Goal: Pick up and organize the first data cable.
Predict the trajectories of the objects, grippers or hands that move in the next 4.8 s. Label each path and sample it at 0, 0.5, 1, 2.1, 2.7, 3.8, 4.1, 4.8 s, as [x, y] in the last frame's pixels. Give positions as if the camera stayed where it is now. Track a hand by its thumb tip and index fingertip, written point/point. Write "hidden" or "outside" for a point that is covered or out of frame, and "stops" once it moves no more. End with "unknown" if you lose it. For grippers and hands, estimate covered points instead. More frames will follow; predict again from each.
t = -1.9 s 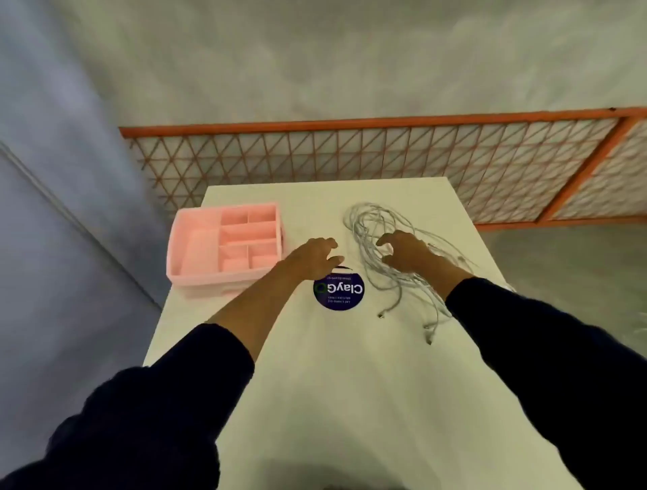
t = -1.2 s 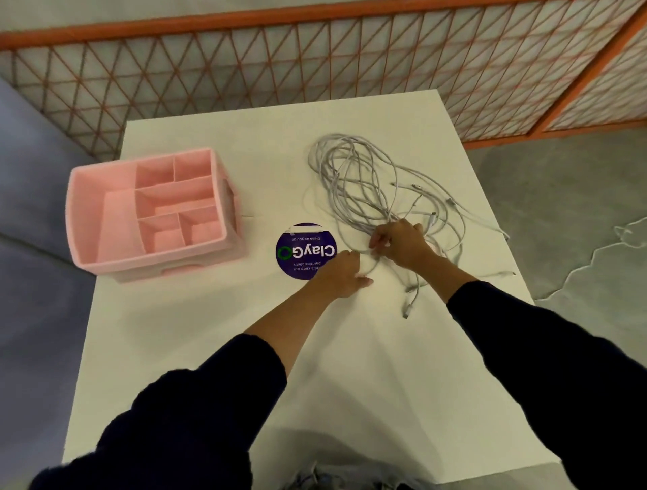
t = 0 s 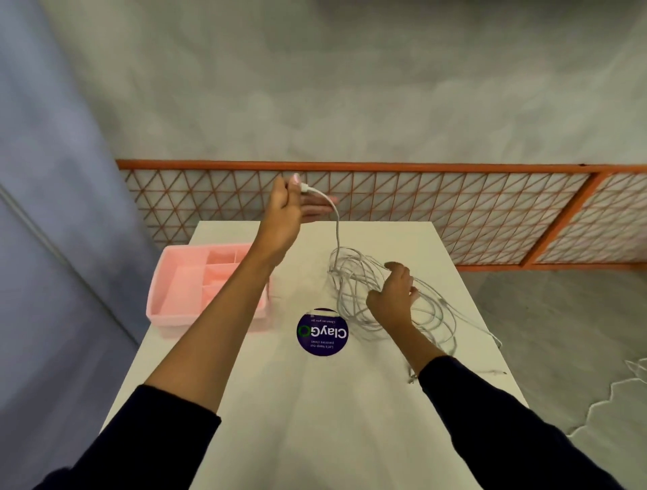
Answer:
white data cable: [338, 234] [308, 245] [296, 205] [319, 192] [315, 177] [283, 409] [239, 383] [283, 431]
left hand: [296, 176]/[306, 191] [241, 157]/[254, 173] [251, 214]/[269, 235] [226, 159]/[245, 176] [251, 228]/[259, 241] [229, 263]/[241, 286] [152, 276]/[166, 297] [87, 333]/[108, 350]
right hand: [377, 297]/[384, 267] [322, 267]/[322, 276] [285, 187]/[283, 204] [343, 252]/[335, 258] [360, 184]/[339, 200] [246, 368]/[244, 358] [250, 375]/[257, 403] [373, 415]/[377, 429]

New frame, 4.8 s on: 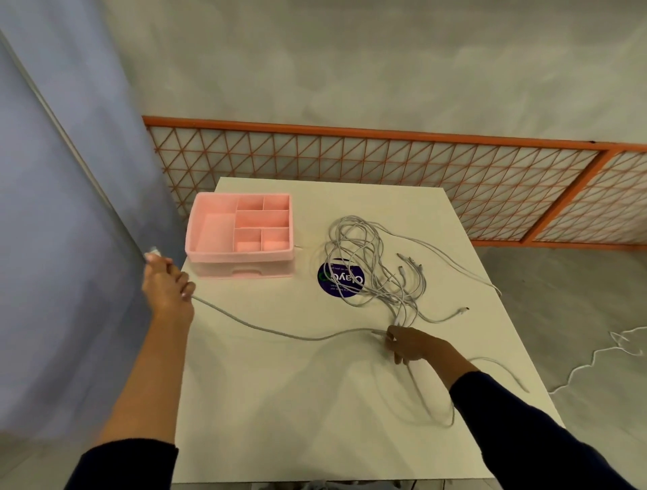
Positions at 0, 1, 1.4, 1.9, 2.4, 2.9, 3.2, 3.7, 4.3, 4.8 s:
white data cable: [318, 338] [337, 307] [391, 310] [396, 378] [376, 379] [309, 337] [337, 326] [360, 330] [360, 346] [344, 339]
left hand: [149, 251]/[169, 266] [308, 287]/[298, 305] [366, 295]/[355, 309] [354, 280]/[356, 294] [279, 250]/[287, 268] [235, 229]/[246, 244] [160, 239]/[176, 256] [194, 267]/[210, 282] [207, 264]/[223, 278] [223, 260]/[235, 271]
right hand: [389, 341]/[393, 351] [432, 312]/[426, 313] [545, 311]/[544, 307] unknown

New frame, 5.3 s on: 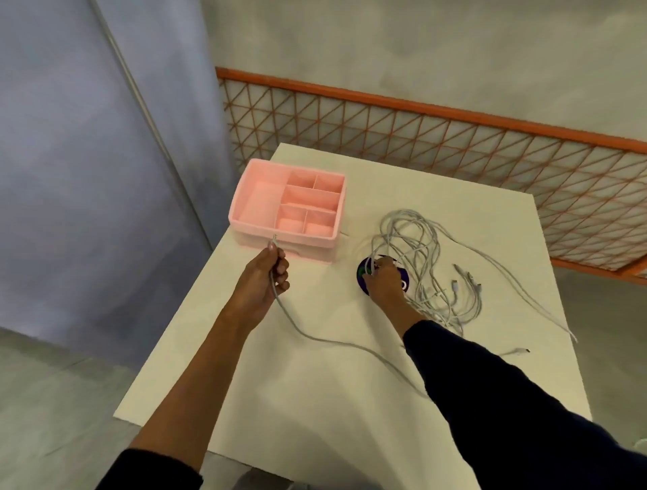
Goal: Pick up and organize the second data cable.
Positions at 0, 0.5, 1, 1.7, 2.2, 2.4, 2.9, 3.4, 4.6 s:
white data cable: [354, 346] [363, 345] [389, 345] [394, 352] [396, 348] [396, 348] [390, 343] [391, 336] [367, 346]
white data cable: hidden [383, 213] [436, 169] [419, 181] [398, 250] [387, 250] [388, 241] [369, 254] [413, 153]
left hand: [273, 242]/[285, 257] [297, 235]/[305, 249] [350, 218]/[366, 230] [386, 248]/[390, 267] [348, 217]/[366, 236] [351, 215]/[370, 231] [335, 214]/[354, 223] [346, 215]/[361, 215] [267, 209]/[280, 219]
right hand: [367, 276]/[379, 265] [399, 195]/[388, 199] [473, 92]/[446, 92] [466, 113]/[460, 101] [441, 246]/[457, 238] [402, 247]/[397, 242] [396, 232]/[385, 246] [353, 247]/[353, 266] [430, 108]/[427, 98]

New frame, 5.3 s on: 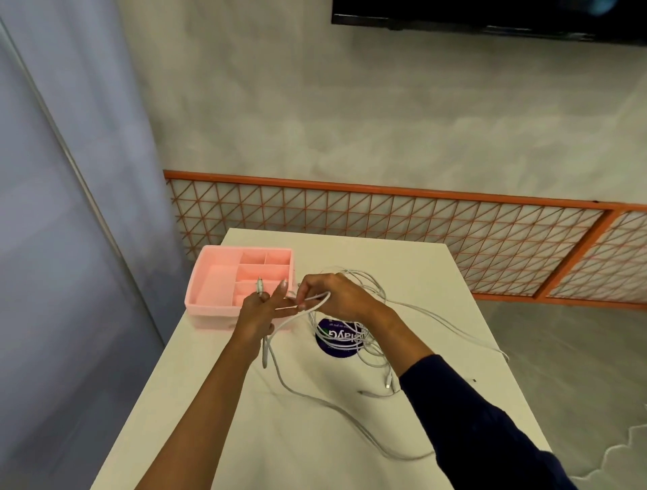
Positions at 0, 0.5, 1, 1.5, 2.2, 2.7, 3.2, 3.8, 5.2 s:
white data cable: [339, 408] [338, 400] [334, 385] [334, 399] [338, 397] [345, 410] [343, 413] [314, 414] [317, 381]
white data cable: [315, 305] [307, 351] [292, 331] [291, 258] [306, 228] [340, 388] [327, 380] [312, 398] [317, 377]
left hand: [286, 280]/[287, 304] [293, 301]/[280, 296] [283, 284]/[278, 289] [262, 286]/[240, 291] [251, 278]/[229, 289] [231, 279]/[238, 286] [257, 274]/[261, 296] [251, 280]/[268, 288] [164, 296]/[181, 310]
right hand: [303, 307]/[298, 304] [335, 321]/[336, 308] [331, 312]/[335, 315] [366, 249]/[358, 260] [365, 228]/[365, 242] [421, 345]/[434, 357] [309, 367]/[306, 348] [266, 362]/[258, 376] [375, 394]/[387, 415]

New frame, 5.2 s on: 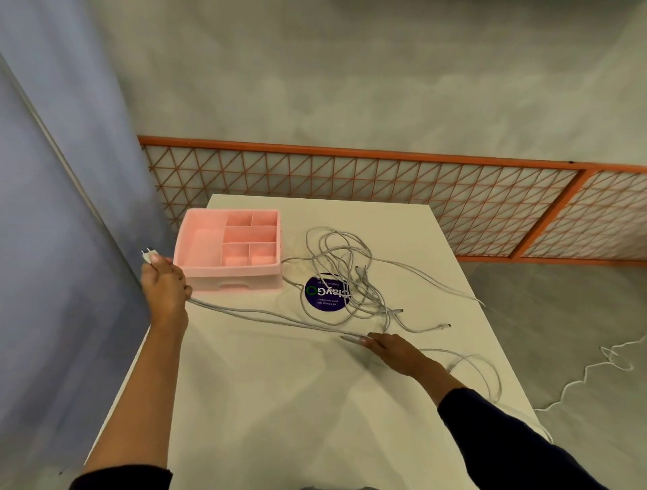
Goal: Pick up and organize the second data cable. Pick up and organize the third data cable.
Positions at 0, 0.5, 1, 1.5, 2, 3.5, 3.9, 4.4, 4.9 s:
white data cable: [308, 326] [319, 359] [343, 339] [386, 353] [400, 358] [405, 364] [406, 368] [411, 366] [416, 366]
white data cable: [308, 323] [319, 364] [350, 336] [384, 315] [423, 317] [421, 311] [430, 328] [428, 340] [430, 352]
left hand: [154, 251]/[171, 264] [328, 327]/[308, 302] [340, 345]/[334, 322] [328, 341]/[317, 320] [337, 348]/[326, 325] [353, 343]/[341, 322] [359, 357]/[350, 332] [366, 359]/[356, 333] [375, 352]/[362, 330]
right hand: [362, 338]/[374, 356] [345, 329]/[361, 353] [352, 337]/[380, 349] [468, 340]/[454, 336] [529, 312]/[541, 302] [549, 313]/[560, 315] [460, 315]/[448, 341] [545, 312]/[554, 296] [489, 342]/[500, 351]

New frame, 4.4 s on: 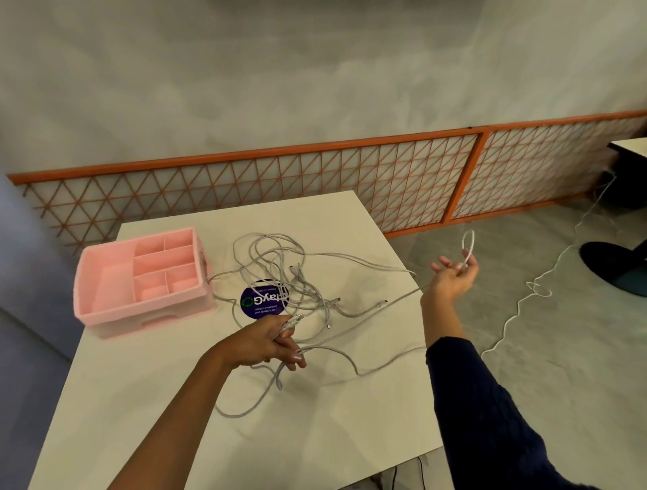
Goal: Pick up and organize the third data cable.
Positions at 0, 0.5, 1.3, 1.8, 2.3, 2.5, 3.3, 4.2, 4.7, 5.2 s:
white data cable: [344, 355] [349, 354] [330, 336] [341, 339] [316, 338] [298, 356] [284, 337] [265, 338] [276, 346] [273, 362]
white data cable: [359, 324] [360, 336] [330, 332] [341, 336] [316, 335] [295, 364] [284, 337] [265, 337] [275, 344] [273, 361]
left hand: [300, 360]/[285, 338] [308, 351]/[291, 333] [299, 342]/[285, 325] [304, 350]/[286, 331] [302, 344]/[292, 328] [287, 302]/[281, 303] [112, 285]/[140, 300] [105, 275]/[128, 285] [100, 295]/[123, 308] [131, 292]/[140, 311]
right hand: [456, 271]/[461, 254] [418, 309]/[430, 314] [355, 330]/[370, 338] [390, 325]/[406, 339] [325, 346]/[324, 354] [330, 323]/[342, 343] [367, 334]/[364, 342] [292, 346]/[301, 354] [328, 349]/[355, 354] [310, 335]/[310, 334]

